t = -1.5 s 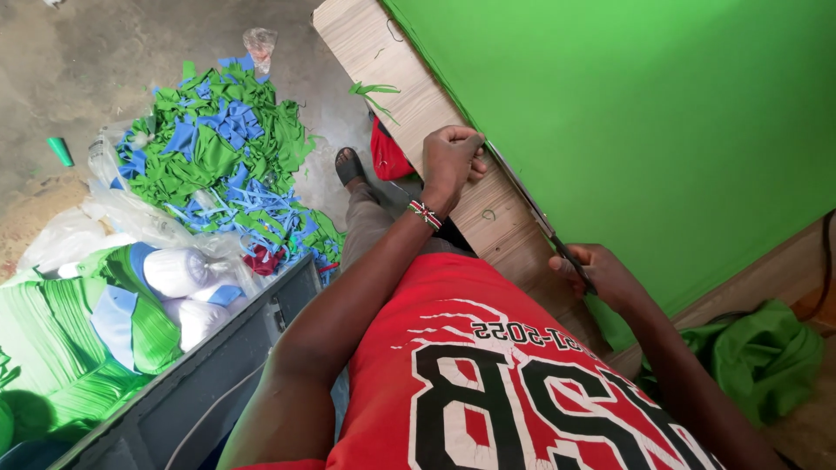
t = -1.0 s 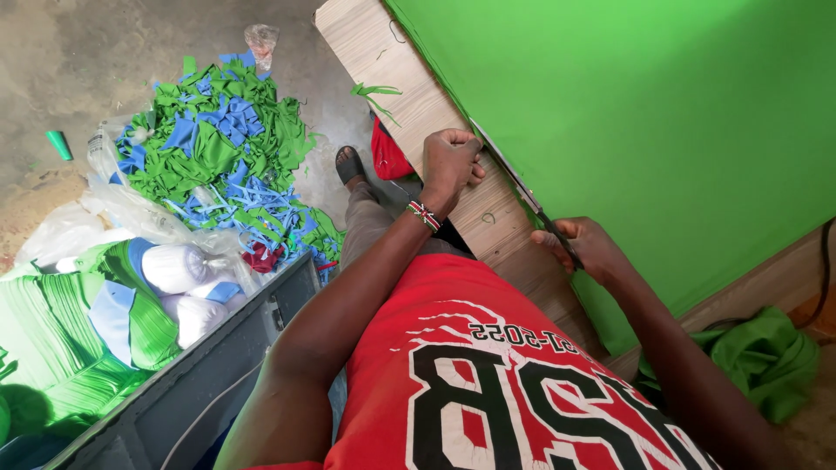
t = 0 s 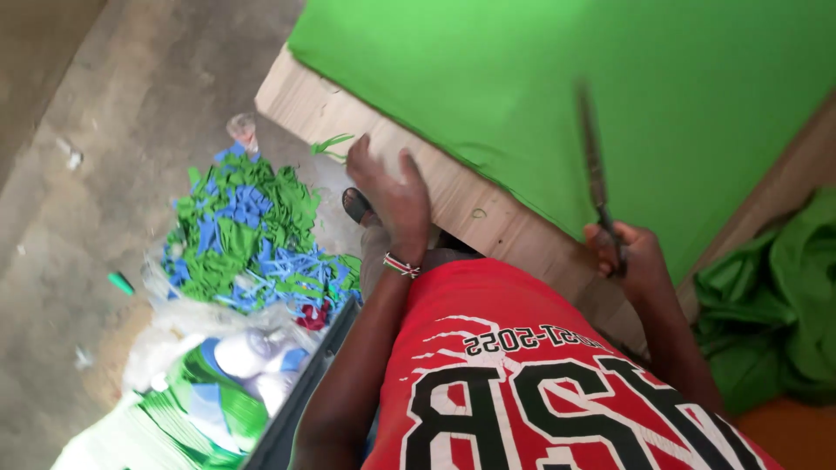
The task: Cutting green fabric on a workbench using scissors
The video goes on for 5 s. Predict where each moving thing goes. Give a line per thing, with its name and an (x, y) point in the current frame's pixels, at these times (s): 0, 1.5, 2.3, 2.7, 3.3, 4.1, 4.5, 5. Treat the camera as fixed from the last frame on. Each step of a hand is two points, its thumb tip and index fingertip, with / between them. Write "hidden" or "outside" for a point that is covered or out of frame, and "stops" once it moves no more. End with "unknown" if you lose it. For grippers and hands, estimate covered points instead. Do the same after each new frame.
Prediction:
black-handled scissors: (598, 193) (741, 258) hidden hidden hidden hidden hidden hidden
left hand: (409, 155)/(373, 136) (505, 143)/(503, 117) (311, 41)/(302, 2) outside outside outside outside outside
right hand: (587, 228)/(599, 249) (694, 295)/(715, 292) (459, 125)/(477, 109) (316, 50)/(336, 39) outside outside (81, 7)/(115, 1) (254, 135)/(255, 137)

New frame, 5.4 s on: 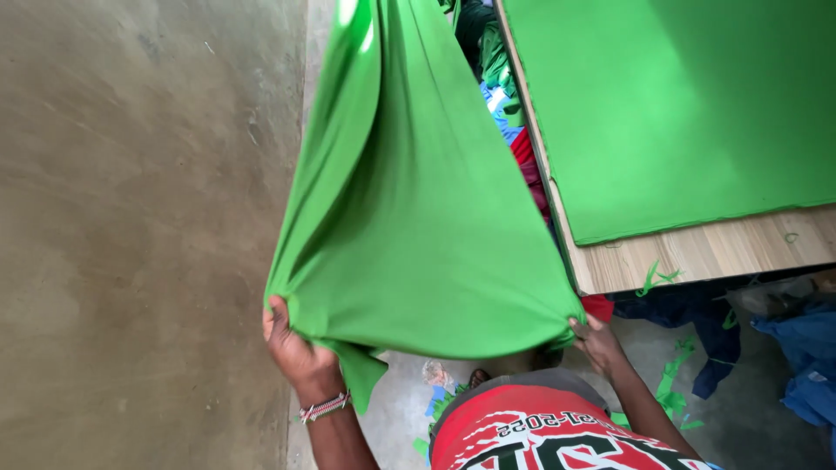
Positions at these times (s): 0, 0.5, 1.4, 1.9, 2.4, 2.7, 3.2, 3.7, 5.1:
long loose green fabric: (415, 202) (466, 180) (450, 179) (492, 163) (481, 164) (480, 160) (459, 158) (463, 163) (461, 206)
left hand: (276, 294)/(281, 286) (496, 283)/(503, 290) (470, 253)/(464, 258) (455, 256)/(452, 247) (478, 238)/(467, 225) (480, 227)/(475, 224) (474, 236)/(479, 235) (508, 247)/(509, 249) (486, 286)/(492, 278)
right hand: (565, 318)/(564, 307) (509, 314)/(514, 323) (517, 300)/(528, 298) (610, 211)/(613, 219) (570, 232)/(571, 236) (540, 221)/(547, 218) (519, 253)/(525, 248) (521, 264)/(520, 258) (503, 293)/(496, 293)

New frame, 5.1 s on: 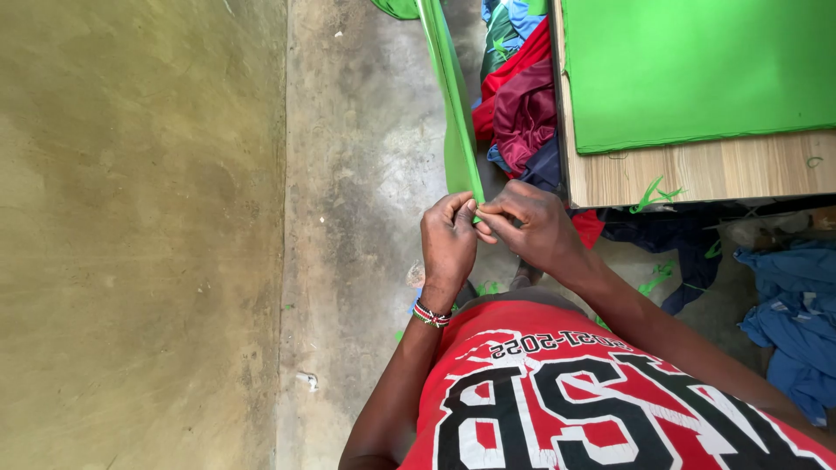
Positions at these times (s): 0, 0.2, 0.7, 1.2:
long loose green fabric: (453, 111) (457, 104) (472, 76) (516, 67)
left hand: (469, 201)/(477, 194) (466, 209)/(472, 201) (475, 213)/(487, 211) (491, 181)/(495, 199)
right hand: (485, 210)/(477, 209) (477, 224)/(479, 228) (484, 228)/(493, 242) (514, 182)/(499, 180)

